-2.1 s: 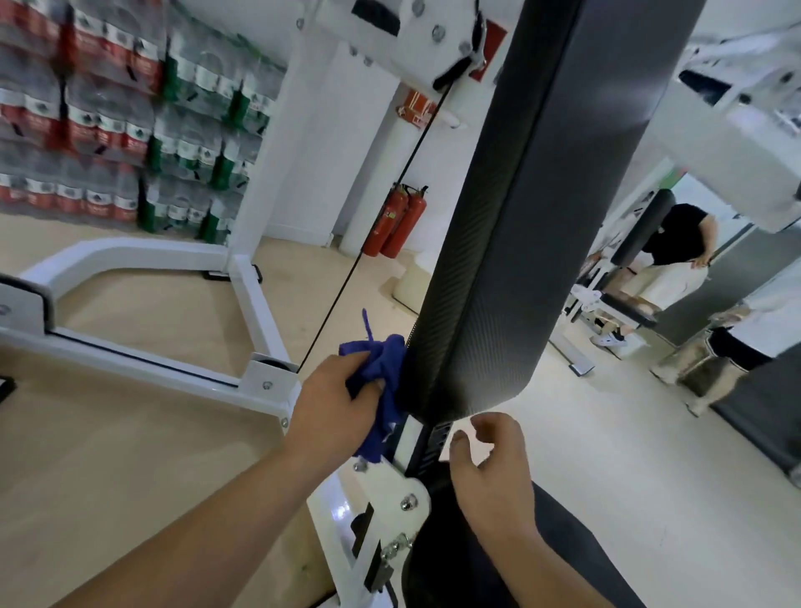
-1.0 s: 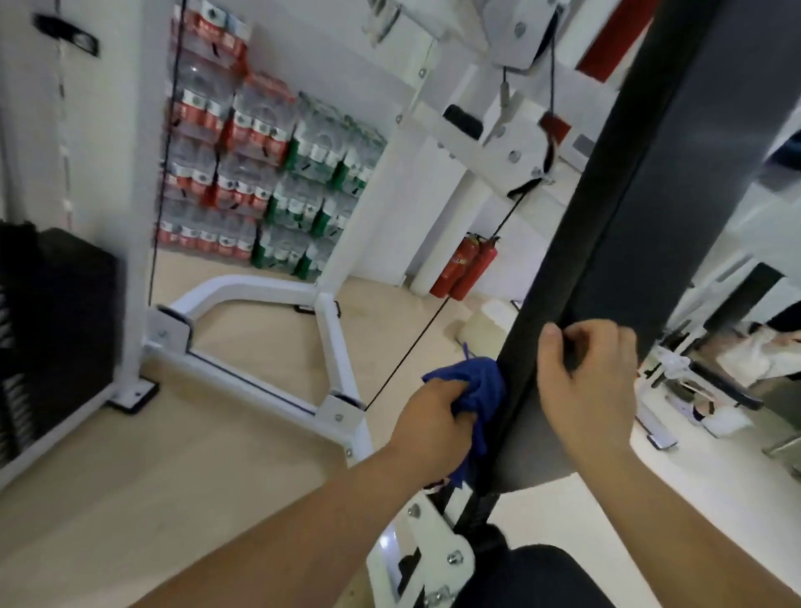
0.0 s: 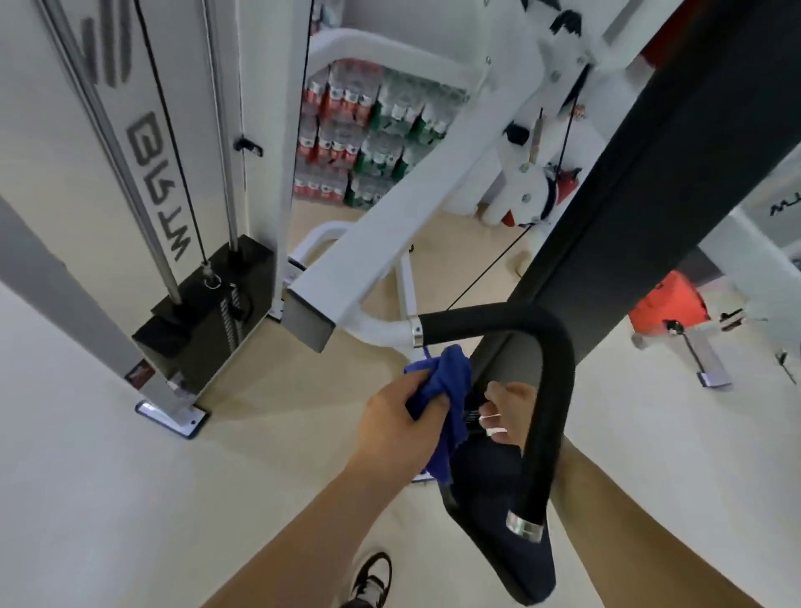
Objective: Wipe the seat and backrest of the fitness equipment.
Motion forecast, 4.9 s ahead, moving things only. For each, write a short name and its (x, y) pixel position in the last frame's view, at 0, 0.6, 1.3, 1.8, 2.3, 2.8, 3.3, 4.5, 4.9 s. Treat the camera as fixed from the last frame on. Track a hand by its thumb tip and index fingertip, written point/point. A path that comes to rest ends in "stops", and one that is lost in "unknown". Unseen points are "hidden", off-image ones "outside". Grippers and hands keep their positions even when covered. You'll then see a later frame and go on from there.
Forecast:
blue cleaning cloth: (444, 399) (418, 314) (380, 329) (397, 256) (412, 247) (410, 230) (421, 206) (430, 201) (467, 158)
left hand: (437, 398)/(447, 391) (381, 362)/(398, 305) (364, 319)/(353, 297) (380, 246)/(368, 228) (378, 227)/(376, 205) (395, 212)/(414, 157) (423, 213)/(430, 162) (436, 199)/(447, 143) (472, 151)/(486, 116)
right hand: (492, 389)/(483, 401) (457, 274)/(467, 315) (449, 256)/(461, 304) (445, 245)/(460, 295) (445, 260)/(454, 287) (449, 226)/(456, 296) (460, 219)/(466, 291) (489, 196)/(473, 233) (500, 159)/(491, 173)

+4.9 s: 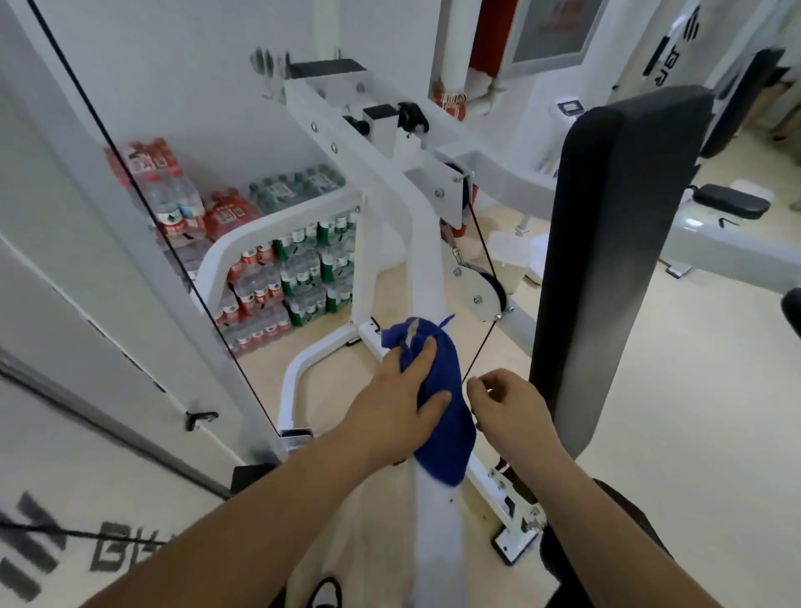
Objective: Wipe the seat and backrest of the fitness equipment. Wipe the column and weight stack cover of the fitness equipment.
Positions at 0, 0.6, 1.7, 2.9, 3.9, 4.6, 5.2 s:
blue cleaning cloth: (442, 395) (447, 353) (442, 276) (455, 532) outside outside hidden
left hand: (444, 390)/(430, 336) (437, 360)/(446, 341) (433, 272)/(442, 250) (434, 552)/(458, 495) outside outside unknown
right hand: (470, 377)/(468, 385) (473, 354)/(467, 368) (458, 278)/(458, 275) (461, 410)/(461, 406) outside outside unknown

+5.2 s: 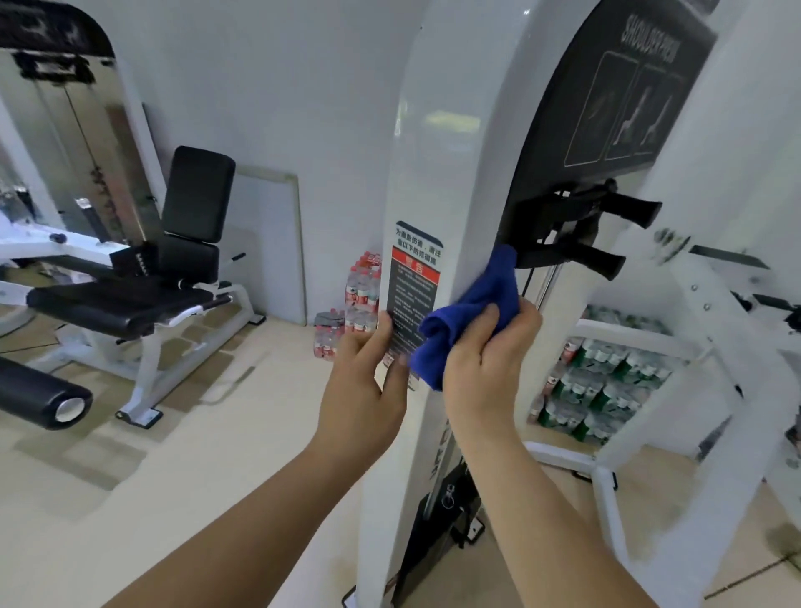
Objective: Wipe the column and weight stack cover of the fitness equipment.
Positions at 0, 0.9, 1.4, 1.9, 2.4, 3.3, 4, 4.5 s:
blue cleaning cloth: (463, 316) (431, 376) (435, 354) (444, 286) (461, 203) (498, 55) (435, 327) (427, 380)
left hand: (404, 356)/(394, 308) (401, 297)/(388, 254) (399, 292)/(388, 250) (407, 193)/(402, 159) (399, 143)/(410, 184) (413, 117)/(407, 119) (391, 304)/(393, 231) (391, 340)/(387, 285)
right hand: (485, 304)/(489, 298) (436, 371)/(456, 340) (422, 354)/(467, 306) (439, 283)/(498, 236) (458, 192)/(528, 129) (530, 3)/outside (424, 320)/(485, 267) (416, 371)/(469, 317)

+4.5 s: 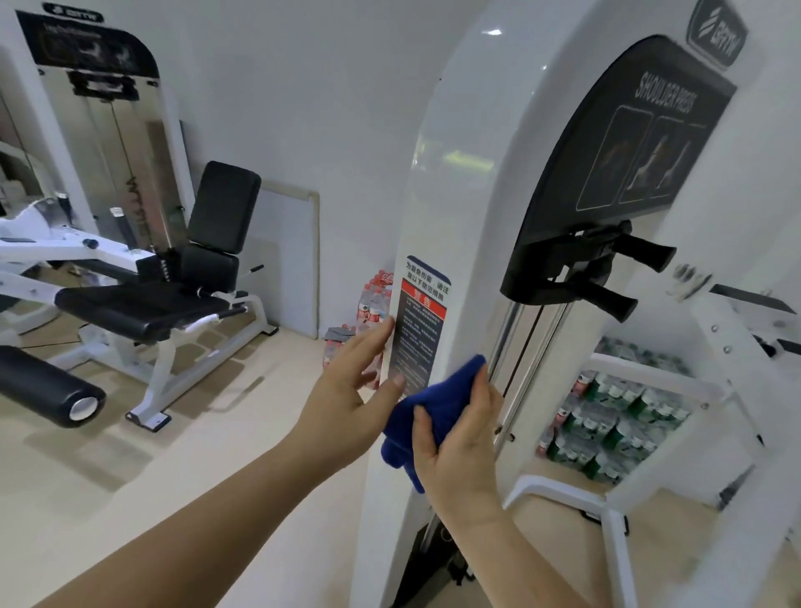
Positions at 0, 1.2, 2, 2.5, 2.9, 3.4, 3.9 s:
blue cleaning cloth: (429, 414) (414, 484) (408, 505) (400, 519) (413, 437) (415, 472) (388, 554)
left hand: (396, 372)/(395, 317) (377, 455)/(388, 415) (366, 494)/(368, 474) (357, 505)/(366, 476) (355, 481)/(364, 453) (354, 478)/(371, 469) (359, 540)/(368, 528)
right hand: (419, 404)/(474, 353) (393, 486)/(433, 441) (399, 502)/(435, 448) (395, 513)/(436, 463) (410, 431)/(470, 401) (412, 466)/(466, 429) (386, 551)/(402, 536)

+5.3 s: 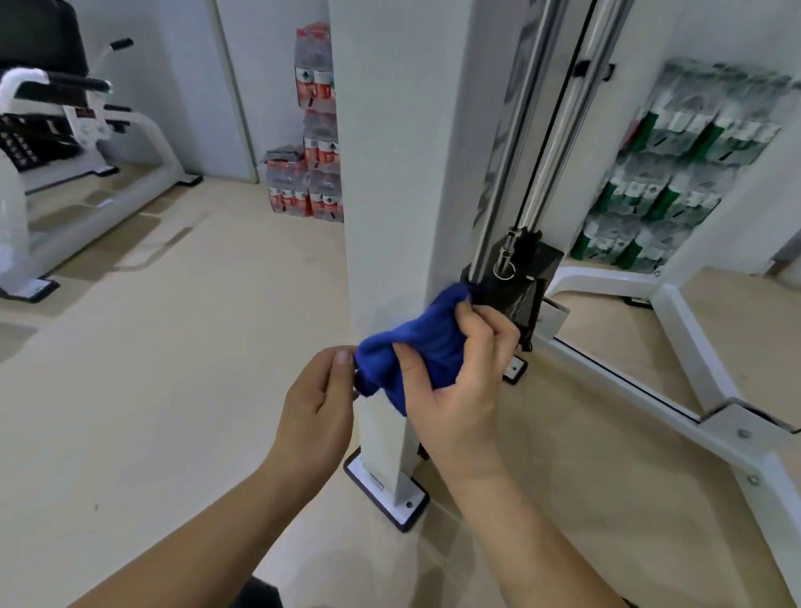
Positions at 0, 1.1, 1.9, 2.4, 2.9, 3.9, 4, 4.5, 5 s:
blue cleaning cloth: (416, 349) (386, 499) (344, 504) (351, 485) (353, 492) (349, 473) (360, 440) (359, 460) (387, 541)
left hand: (336, 355)/(369, 363) (355, 468)/(361, 476) (345, 491)/(350, 478) (350, 467)/(349, 463) (349, 481)/(345, 478) (342, 458)/(346, 447) (350, 441)/(354, 432) (348, 474)/(364, 446) (384, 526)/(385, 511)
right hand: (410, 346)/(458, 307) (392, 500)/(409, 478) (420, 505)/(412, 513) (408, 529)/(404, 512) (407, 526)/(408, 519) (402, 533)/(408, 533) (402, 531)/(410, 529) (404, 524)/(411, 526) (394, 518)/(395, 515)

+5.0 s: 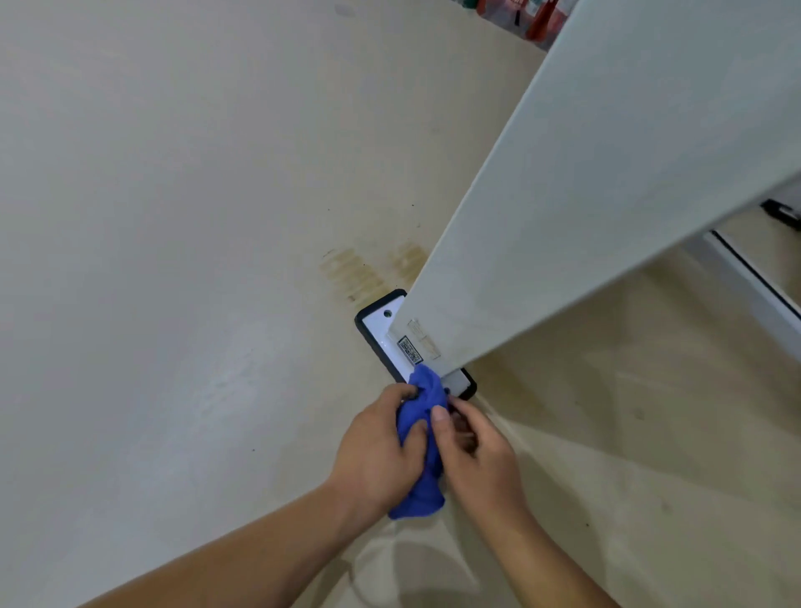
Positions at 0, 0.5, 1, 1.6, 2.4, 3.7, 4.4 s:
blue cleaning cloth: (422, 439) (449, 414) (460, 412) (389, 408) (466, 301) (441, 378) (462, 296)
left hand: (422, 418)/(424, 395) (379, 381)/(385, 368) (352, 409)/(373, 363) (419, 372)/(410, 378) (450, 284)/(438, 255) (414, 327)/(407, 311) (454, 272)/(447, 220)
right hand: (440, 410)/(437, 404) (470, 375)/(469, 365) (481, 375)/(485, 375) (417, 380)/(403, 383) (752, 195)/outside (557, 328)/(582, 275) (565, 332)/(577, 286)

